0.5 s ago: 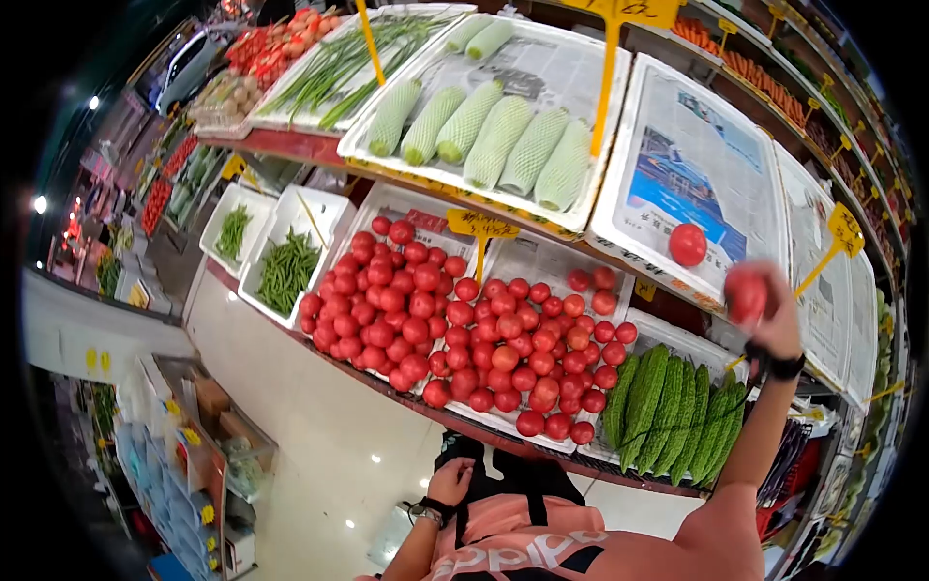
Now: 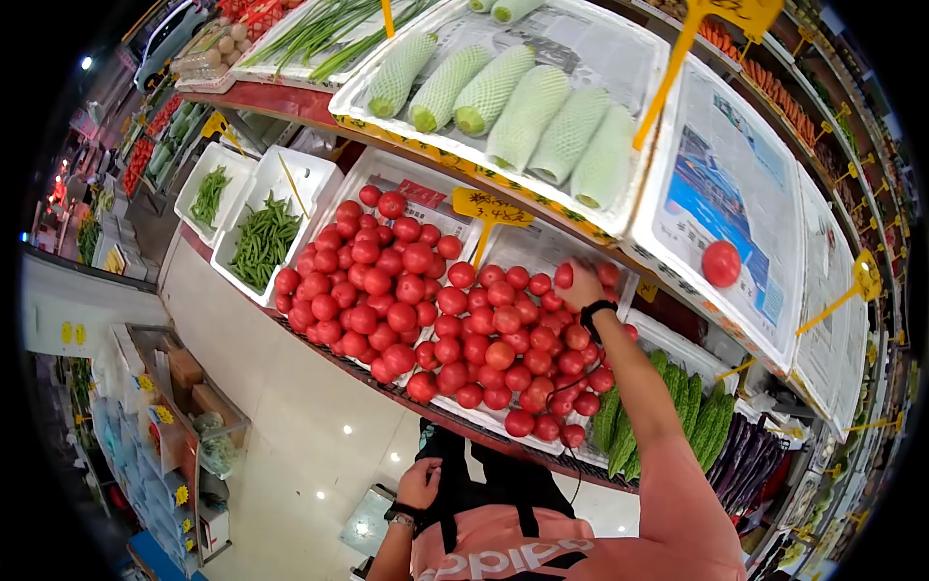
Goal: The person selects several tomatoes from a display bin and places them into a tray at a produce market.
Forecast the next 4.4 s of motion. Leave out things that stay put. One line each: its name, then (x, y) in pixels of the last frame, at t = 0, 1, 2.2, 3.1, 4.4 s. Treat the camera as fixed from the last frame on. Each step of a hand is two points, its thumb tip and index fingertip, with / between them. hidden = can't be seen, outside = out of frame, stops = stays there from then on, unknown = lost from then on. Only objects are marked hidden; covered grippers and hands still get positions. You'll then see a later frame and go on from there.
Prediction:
red tomato: (565, 276) (557, 259) stops
red tomato: (721, 263) (721, 263) (585, 379) (597, 288) (596, 292)
left hand: (438, 470)/(437, 463) (423, 467)/(423, 460) (438, 482)/(437, 474) (451, 506)/(450, 499) (402, 427)/(411, 421)
right hand: (558, 287)/(565, 265) (550, 314)/(550, 303) (586, 401)/(598, 349) (593, 295)/(603, 276) (543, 427)/(557, 408)

